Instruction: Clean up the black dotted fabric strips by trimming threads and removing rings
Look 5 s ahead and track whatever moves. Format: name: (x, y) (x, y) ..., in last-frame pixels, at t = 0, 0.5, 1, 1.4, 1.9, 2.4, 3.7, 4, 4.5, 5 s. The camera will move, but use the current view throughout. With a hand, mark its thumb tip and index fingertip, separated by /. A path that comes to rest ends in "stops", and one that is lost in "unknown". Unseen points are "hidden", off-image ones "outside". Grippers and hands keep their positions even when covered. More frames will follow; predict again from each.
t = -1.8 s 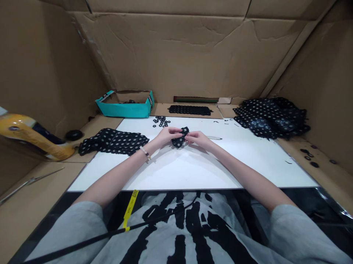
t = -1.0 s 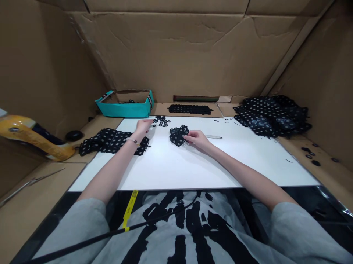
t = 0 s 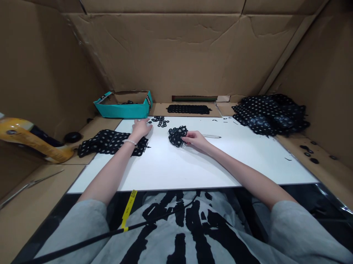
left hand: (154, 126)/(151, 120) (159, 129)/(158, 127) (165, 131)/(165, 129) (182, 140)/(181, 136) (180, 133)/(179, 134) (157, 126)/(154, 120) (182, 138)/(183, 141) (182, 136)/(183, 140) (156, 121)/(157, 123) (160, 125)/(160, 119)
right hand: (181, 139)/(186, 142) (181, 139)/(186, 142) (181, 138)/(187, 142) (182, 137)/(185, 139) (182, 136)/(186, 138) (182, 138)/(186, 140) (182, 139)/(188, 136) (182, 139)/(188, 136) (184, 139)/(189, 133) (184, 140)/(187, 132)

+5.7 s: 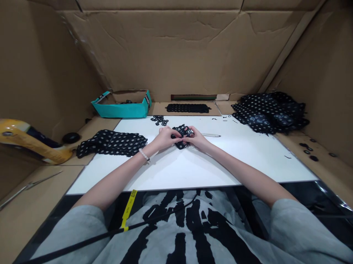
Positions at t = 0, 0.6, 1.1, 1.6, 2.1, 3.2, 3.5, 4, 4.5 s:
left hand: (182, 139)/(181, 138) (156, 122)/(155, 118) (182, 141)/(180, 138) (172, 128)/(171, 129) (181, 138)/(182, 139) unknown
right hand: (182, 140)/(186, 131) (182, 140)/(185, 137) (182, 141)/(183, 139) (183, 142)/(183, 138) (182, 142)/(182, 140) (185, 141)/(183, 135) (185, 141)/(182, 137) (185, 140)/(181, 137) (184, 138)/(182, 133)

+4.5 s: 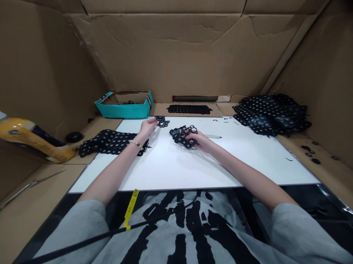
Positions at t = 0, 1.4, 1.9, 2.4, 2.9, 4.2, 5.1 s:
left hand: (159, 123)/(158, 120) (179, 135)/(178, 132) (165, 125)/(166, 125) (183, 136)/(182, 134) (179, 131)/(180, 132) (160, 127)/(162, 125) (172, 128)/(172, 129)
right hand: (186, 139)/(183, 134) (187, 138)/(189, 133) (190, 138)/(191, 131) (189, 138)/(190, 127) (184, 137)/(186, 135) stops

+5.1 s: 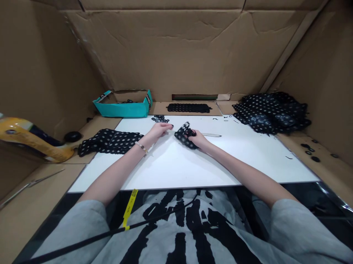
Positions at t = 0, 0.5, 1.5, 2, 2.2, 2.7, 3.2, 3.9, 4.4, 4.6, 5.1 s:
left hand: (171, 128)/(171, 129) (180, 135)/(180, 135) (167, 124)/(169, 118) (172, 130)/(173, 128) (183, 136)/(181, 136) (184, 137)/(181, 136) (166, 127)/(168, 123) (183, 133)/(179, 136) (182, 136)/(181, 128) (180, 135)/(180, 128) (163, 125)/(162, 122)
right hand: (189, 139)/(184, 136) (188, 140)/(184, 137) (183, 134)/(186, 134) (184, 136)/(187, 134) (185, 136)/(186, 132) (186, 136)/(187, 131) (187, 133)/(189, 130) (187, 132)/(190, 129) (182, 135)/(182, 134) (182, 135)/(183, 135) (185, 132)/(187, 132)

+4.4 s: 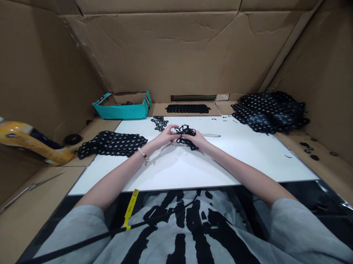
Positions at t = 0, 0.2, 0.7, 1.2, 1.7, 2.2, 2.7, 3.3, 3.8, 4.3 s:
left hand: (181, 137)/(180, 129) (179, 136)/(179, 128) (162, 126)/(162, 123) (178, 134)/(177, 133) (173, 128)/(173, 130) (178, 133)/(177, 132) (179, 135)/(179, 134) (183, 137)/(182, 134) (163, 125)/(164, 121) (181, 134)/(181, 134)
right hand: (181, 135)/(181, 135) (181, 136)/(182, 135) (184, 132)/(186, 133) (185, 131)/(186, 132) (183, 133)/(186, 134) (185, 130)/(187, 131) (183, 138)/(186, 134) (186, 134)/(188, 131) (184, 135)/(188, 131) (184, 136)/(185, 131)

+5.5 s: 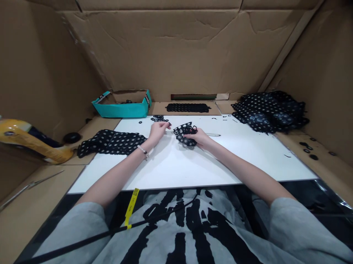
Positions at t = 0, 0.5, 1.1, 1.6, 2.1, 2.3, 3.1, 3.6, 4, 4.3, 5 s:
left hand: (168, 124)/(171, 127) (182, 137)/(181, 135) (166, 126)/(164, 126) (180, 134)/(180, 133) (181, 136)/(179, 134) (181, 136)/(180, 134) (179, 136)/(178, 134) (177, 137)/(177, 135) (177, 134)/(177, 133) (177, 134)/(176, 133) (162, 124)/(163, 120)

